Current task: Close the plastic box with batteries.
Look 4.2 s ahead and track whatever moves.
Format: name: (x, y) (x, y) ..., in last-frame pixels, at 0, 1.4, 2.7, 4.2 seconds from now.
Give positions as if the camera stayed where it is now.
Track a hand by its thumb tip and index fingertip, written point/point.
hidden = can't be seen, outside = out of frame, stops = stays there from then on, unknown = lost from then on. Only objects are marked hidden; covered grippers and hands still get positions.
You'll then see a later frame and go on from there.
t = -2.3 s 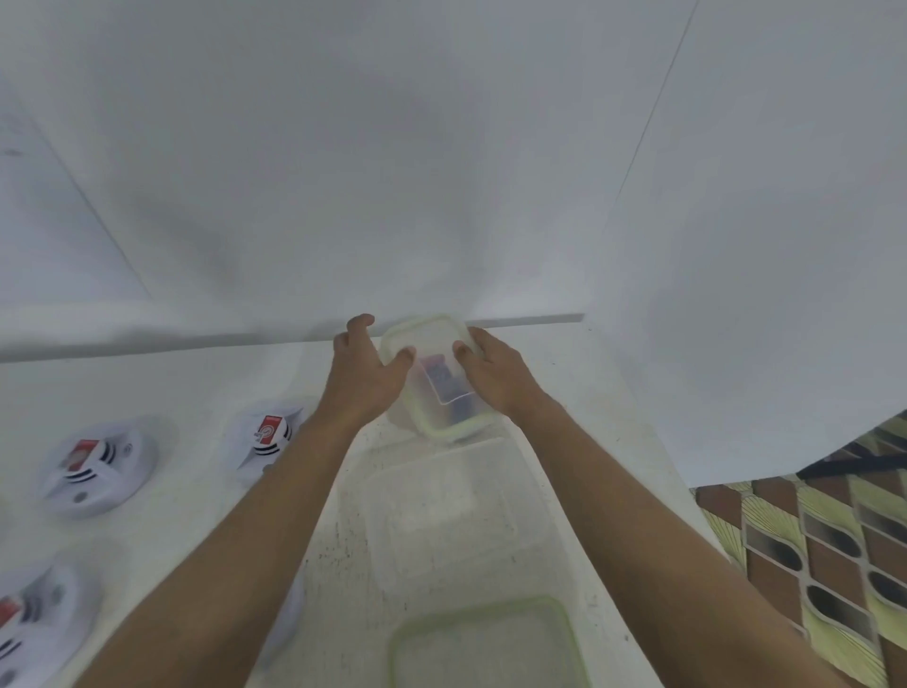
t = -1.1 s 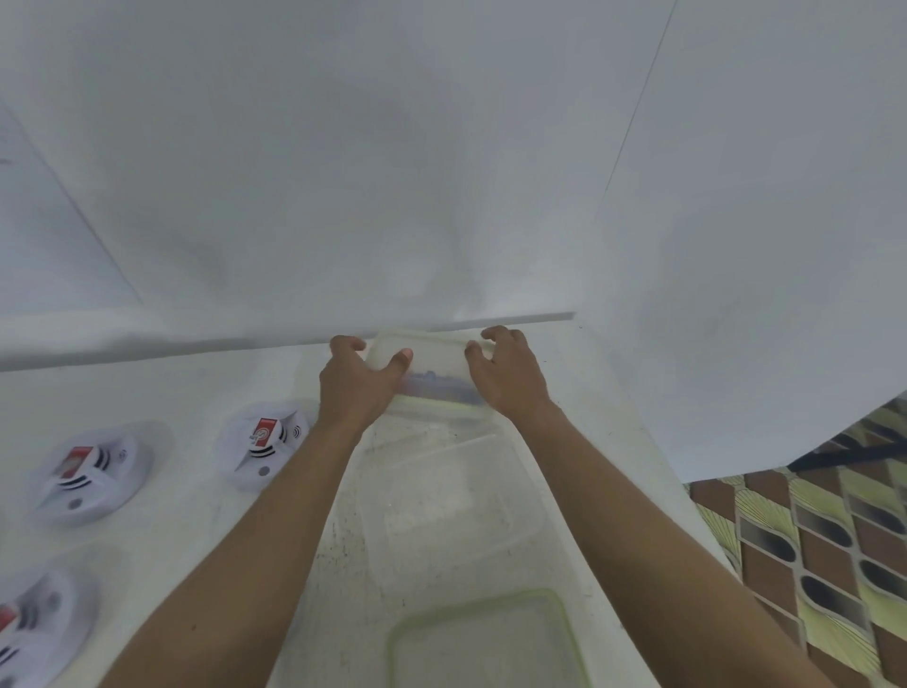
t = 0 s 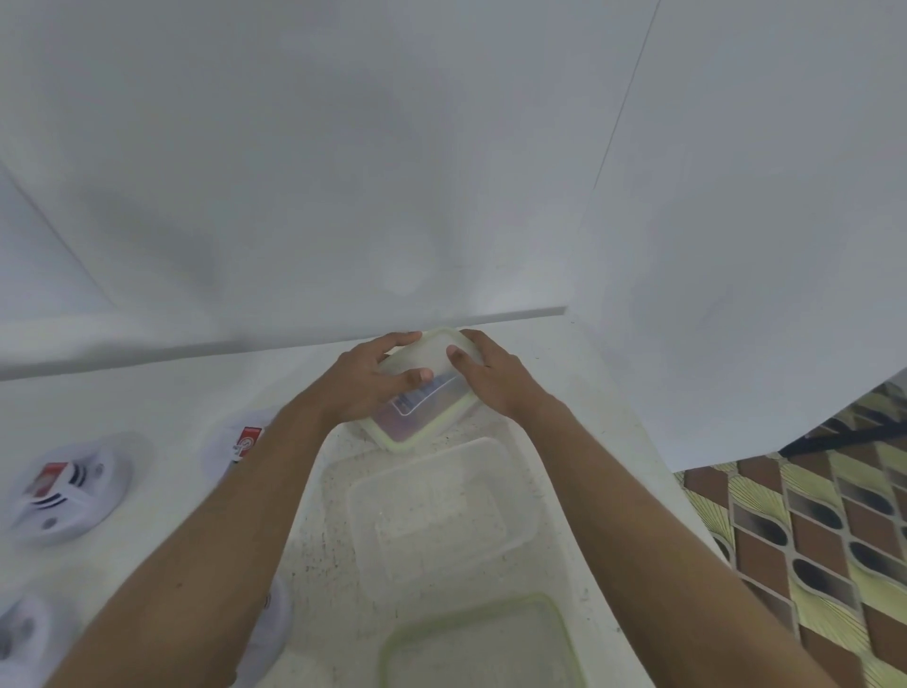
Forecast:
clear lid with green rim: (478, 651) (478, 651) (498, 606) (432, 485)
left hand: (434, 369)/(422, 334) (378, 431)/(353, 396) outside (369, 518)/(334, 501)
right hand: (454, 342)/(453, 335) (497, 431)/(496, 391) (687, 650)/(671, 626) (517, 481)/(499, 460)

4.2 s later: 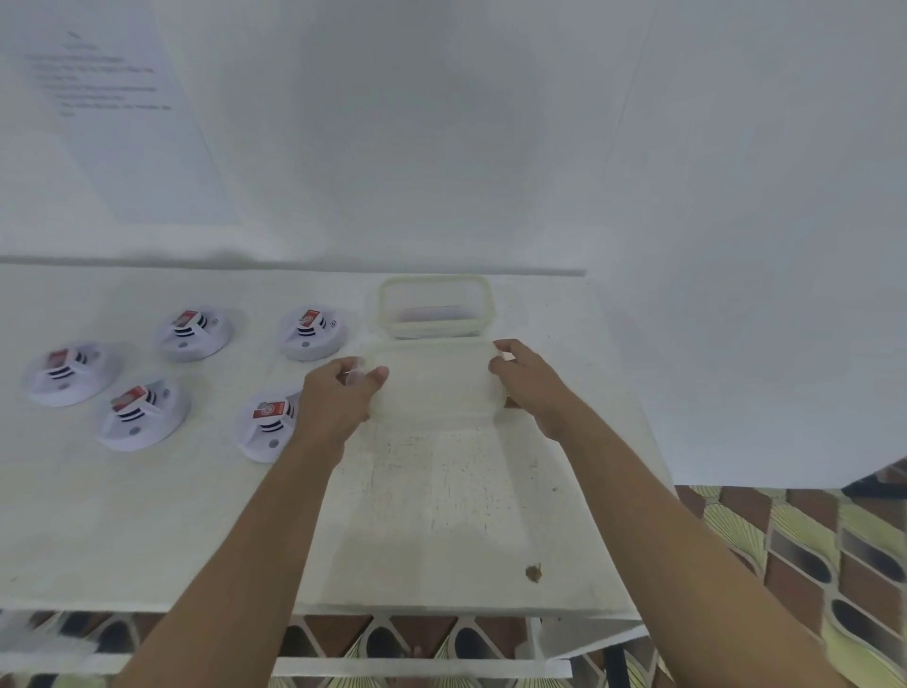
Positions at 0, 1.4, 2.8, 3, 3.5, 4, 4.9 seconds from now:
clear lid with green rim: (437, 377) (461, 409) (453, 425) (453, 450) (461, 443) (456, 437) (454, 430)
empty clear plastic container: (437, 392) (457, 416) (450, 431) (451, 453) (456, 446) (452, 442) (451, 438)
left hand: (380, 364)/(360, 358) (437, 414)/(403, 384) (420, 391)/(387, 346) (429, 394)/(424, 365) (426, 394)/(416, 368) (419, 403)/(393, 397) (453, 405)/(427, 361)
right hand: (492, 362)/(484, 350) (520, 372)/(528, 369) (465, 379)/(466, 378) (450, 395)/(444, 390) (507, 428)/(515, 407) (514, 403)/(529, 385) (488, 369)/(469, 362)

